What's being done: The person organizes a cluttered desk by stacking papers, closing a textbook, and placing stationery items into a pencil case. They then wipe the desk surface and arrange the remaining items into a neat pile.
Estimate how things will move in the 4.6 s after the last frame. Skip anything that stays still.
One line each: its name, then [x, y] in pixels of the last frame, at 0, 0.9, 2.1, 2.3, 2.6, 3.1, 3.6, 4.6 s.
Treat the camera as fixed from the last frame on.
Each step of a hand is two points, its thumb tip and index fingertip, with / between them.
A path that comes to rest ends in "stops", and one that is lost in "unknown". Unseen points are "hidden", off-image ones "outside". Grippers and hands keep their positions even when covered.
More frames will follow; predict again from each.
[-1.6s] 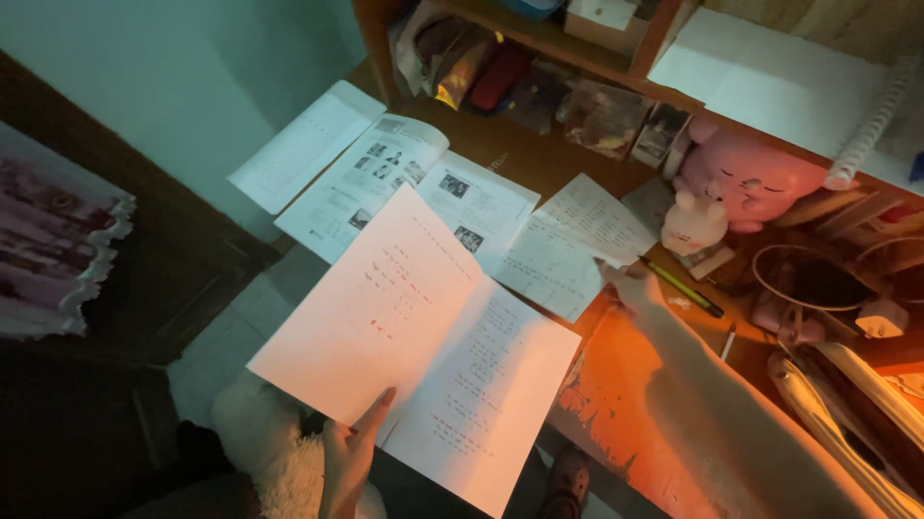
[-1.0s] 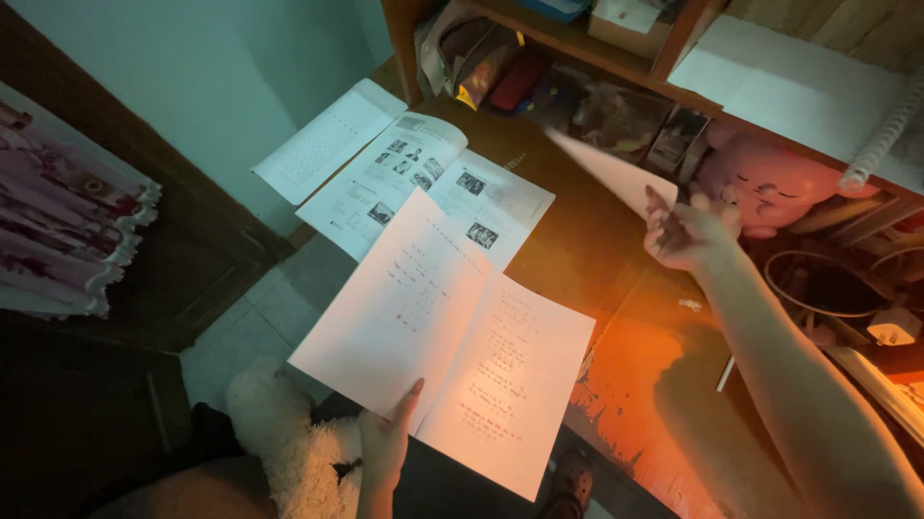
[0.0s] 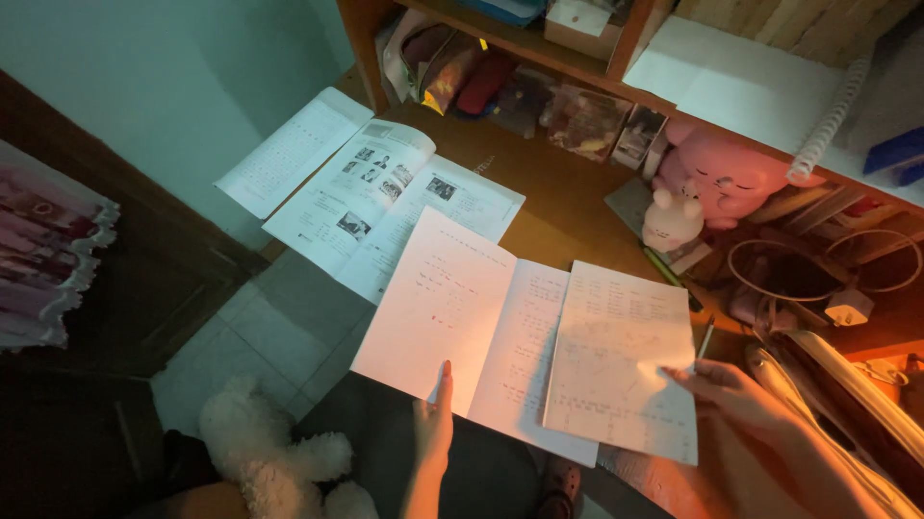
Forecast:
blue school notebook: [484, 334] [496, 345] [560, 359] [563, 362] [560, 362] [565, 355] [541, 340] [581, 316]
loose handwritten sheet: [624, 360] [565, 364] hidden hidden hidden hidden hidden hidden
left hand: [445, 374]/[447, 369] [477, 392]/[471, 368] [568, 423]/[568, 380] [539, 379]/[538, 343] [533, 313]/[494, 308] [537, 321]/[529, 318] [487, 305]/[480, 299] [408, 303]/[406, 336]
right hand: [674, 373]/[664, 387] [609, 380]/[646, 403] [569, 349]/[576, 310] [568, 343]/[575, 305] [566, 341]/[574, 308] [586, 340]/[587, 306] [590, 330]/[577, 322] [621, 319]/[639, 347]

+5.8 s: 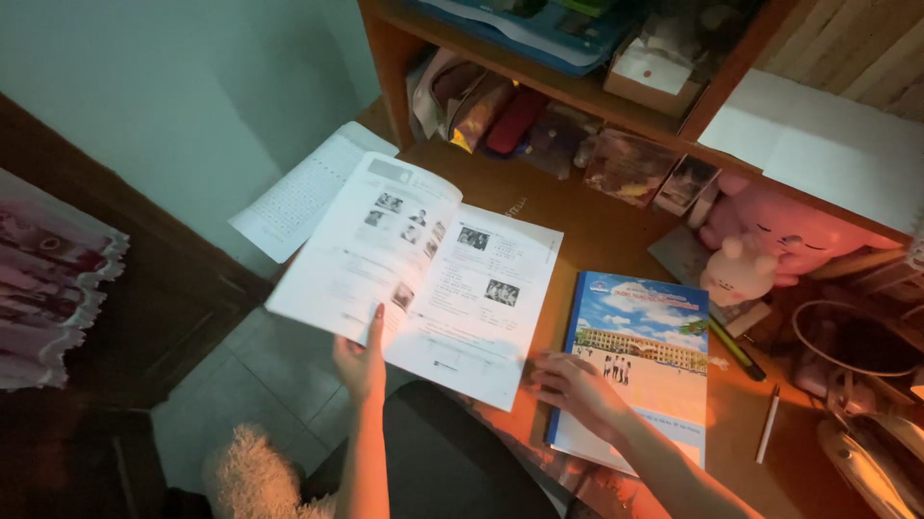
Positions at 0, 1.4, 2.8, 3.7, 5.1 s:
yellow HSK textbook: [422, 281] [483, 318] [479, 335] stops
stapled white worksheets: [303, 190] [303, 190] [312, 184] [386, 263] [621, 371]
left hand: [380, 317]/[358, 308] [418, 346]/[415, 334] [274, 243]/[279, 261] [462, 332]/[457, 348] [486, 304]/[493, 261]
right hand: [547, 359]/[532, 359] [474, 310]/[473, 280] [433, 313]/[426, 286] [484, 250]/[435, 276] [726, 396]/[687, 384]

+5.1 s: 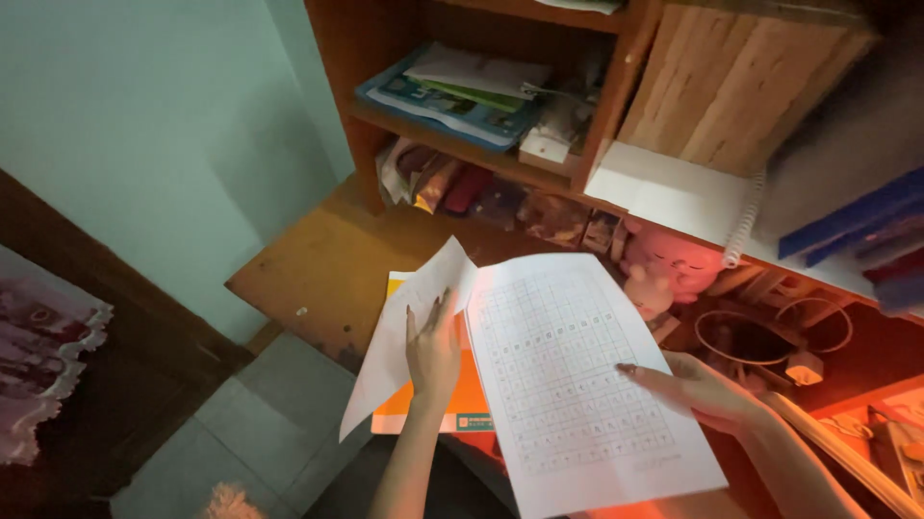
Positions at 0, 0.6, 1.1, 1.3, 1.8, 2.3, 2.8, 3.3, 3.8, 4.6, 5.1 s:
stapled white worksheets: [563, 375] [454, 305] [589, 357] [573, 375] [575, 353] [573, 331] [510, 294] [471, 304] [453, 340] [454, 345] [449, 347]
left hand: [449, 327]/[451, 290] [520, 361]/[525, 350] [450, 335]/[455, 318] [418, 326]/[436, 309] [536, 340]/[529, 347] [496, 326]/[495, 320] [457, 326]/[444, 330] [423, 356]/[424, 349] [412, 342]/[401, 355] [405, 358]/[383, 345] [581, 409]/[565, 376]
right hand: [628, 371]/[607, 372] [555, 212]/[522, 236] [645, 277]/[624, 279] [640, 345]/[626, 354] [601, 371]/[585, 361] [588, 348]/[585, 325] [535, 297]/[542, 290] [510, 325]/[512, 320] [490, 341]/[503, 331] [498, 356]/[515, 331] [637, 366]/[648, 350]

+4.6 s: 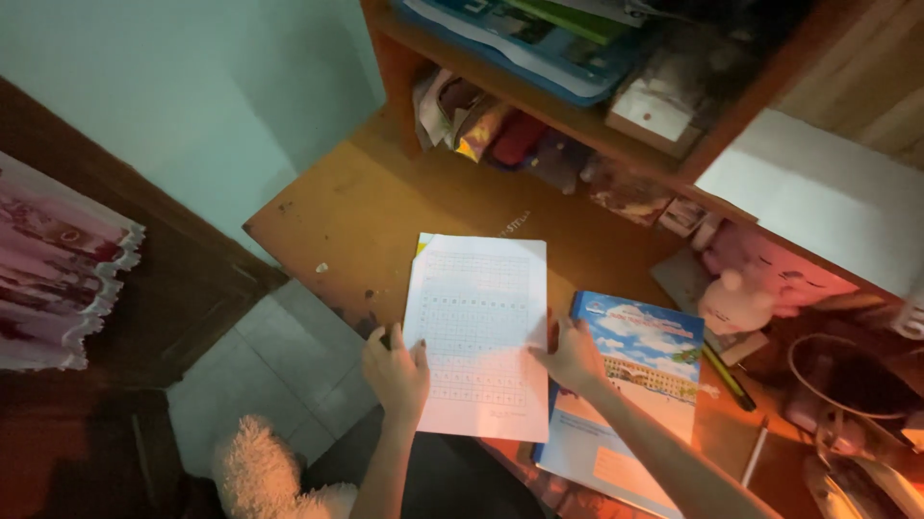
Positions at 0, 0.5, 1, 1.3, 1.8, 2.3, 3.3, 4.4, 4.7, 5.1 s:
blue school notebook: [624, 404] [617, 398] [611, 392] [609, 390] [648, 385] [506, 358] [465, 333] stops
stapled white worksheets: [479, 336] [529, 336] stops
white bunny figurine: [735, 304] [735, 304] [735, 304] [735, 304] [735, 304] [735, 304] [735, 304] [731, 299] [699, 299] [648, 279]
left hand: [423, 345]/[399, 328] [619, 441]/[606, 399] [617, 433]/[605, 394] [634, 441]/[605, 397] [588, 407]/[546, 370] [452, 379]/[443, 369] [439, 347]/[424, 323] [770, 317]/[719, 268] [737, 312]/[701, 276] [690, 293]/[650, 261]
right hand: [529, 352]/[552, 322] [698, 401]/[713, 378] [679, 385]/[666, 389] [665, 387]/[677, 396] [738, 397]/[742, 397] [563, 354]/[563, 345] [695, 418]/[719, 374] [741, 350]/[743, 344] [705, 356]/[706, 347] [669, 340]/[676, 330]

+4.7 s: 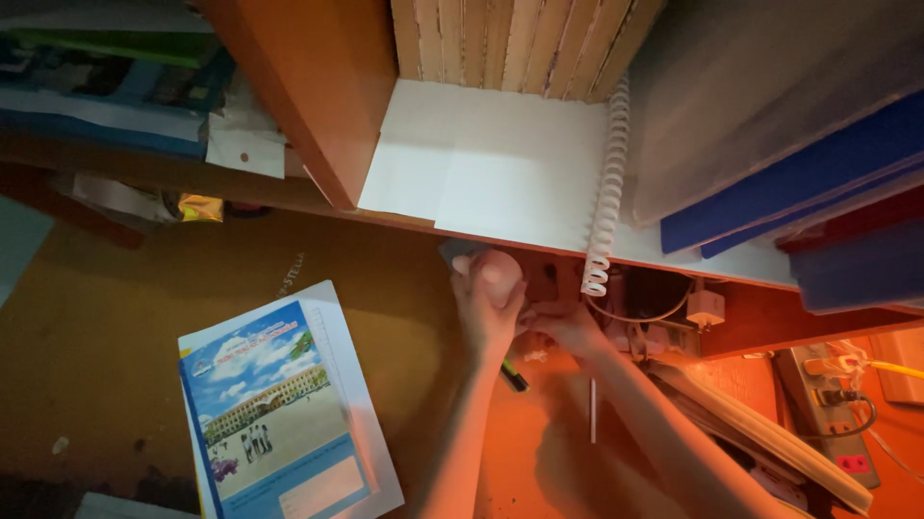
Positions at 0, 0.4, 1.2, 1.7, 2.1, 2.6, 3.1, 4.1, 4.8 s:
white bunny figurine: [492, 275] [429, 284] [388, 330] [383, 336] stops
small teal illustrated booklet: [453, 254] [477, 285] [458, 266] [434, 357] [470, 362] [454, 437] [445, 450] [426, 462] [422, 441]
thin white pen: [593, 408] [593, 408] [593, 408] [593, 408] [593, 408] [593, 408] [593, 408] [590, 383] [561, 385]
left hand: [522, 278]/[481, 254] [465, 287]/[415, 269] [419, 338]/[382, 307] [418, 362]/[370, 318] [427, 412]/[415, 378] [452, 417]/[457, 395] [442, 434]/[443, 410] [430, 436]/[433, 433] [428, 415]/[433, 410]
right hand: [525, 324]/[526, 311] [476, 334]/[480, 320] [516, 284]/[516, 267] [512, 406]/[500, 389] [541, 417]/[529, 407] [538, 490]/[524, 476] [537, 388]/[543, 342] [581, 423]/[583, 395] [568, 406]/[552, 388]

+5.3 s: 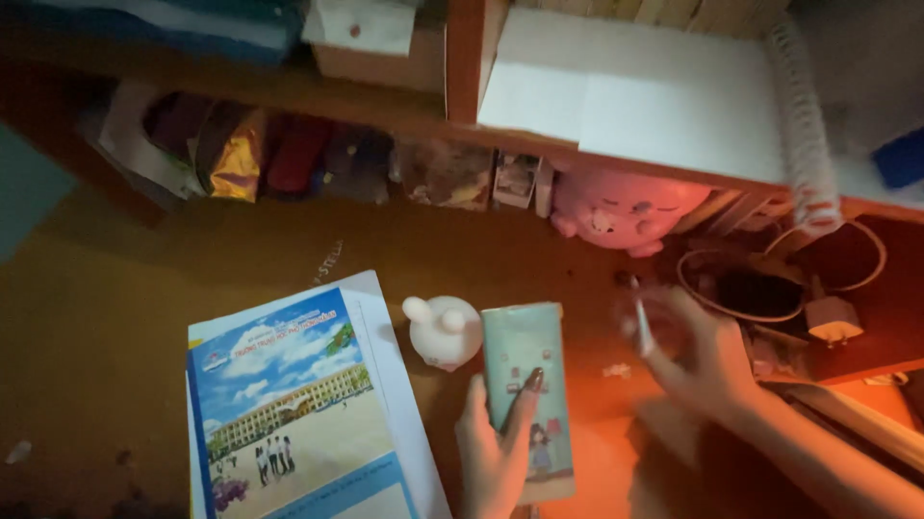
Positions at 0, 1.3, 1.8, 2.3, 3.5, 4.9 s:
small teal illustrated booklet: [528, 401] [501, 409] [501, 408] [500, 406] [497, 417] [494, 413]
thin white pen: [642, 323] [548, 168] hidden hidden hidden hidden
green and black pen: hidden hidden hidden hidden [541, 369] [594, 209]
left hand: [530, 390]/[518, 391] [505, 390]/[497, 407] [504, 389]/[498, 403] [502, 387]/[500, 399] [461, 393]/[476, 375] [469, 400]/[484, 389]
right hand: [630, 336]/[629, 301] [571, 163]/[570, 157] [522, 167]/[519, 161] [508, 179]/[495, 136] [520, 359]/[540, 351] [614, 166]/[590, 182]

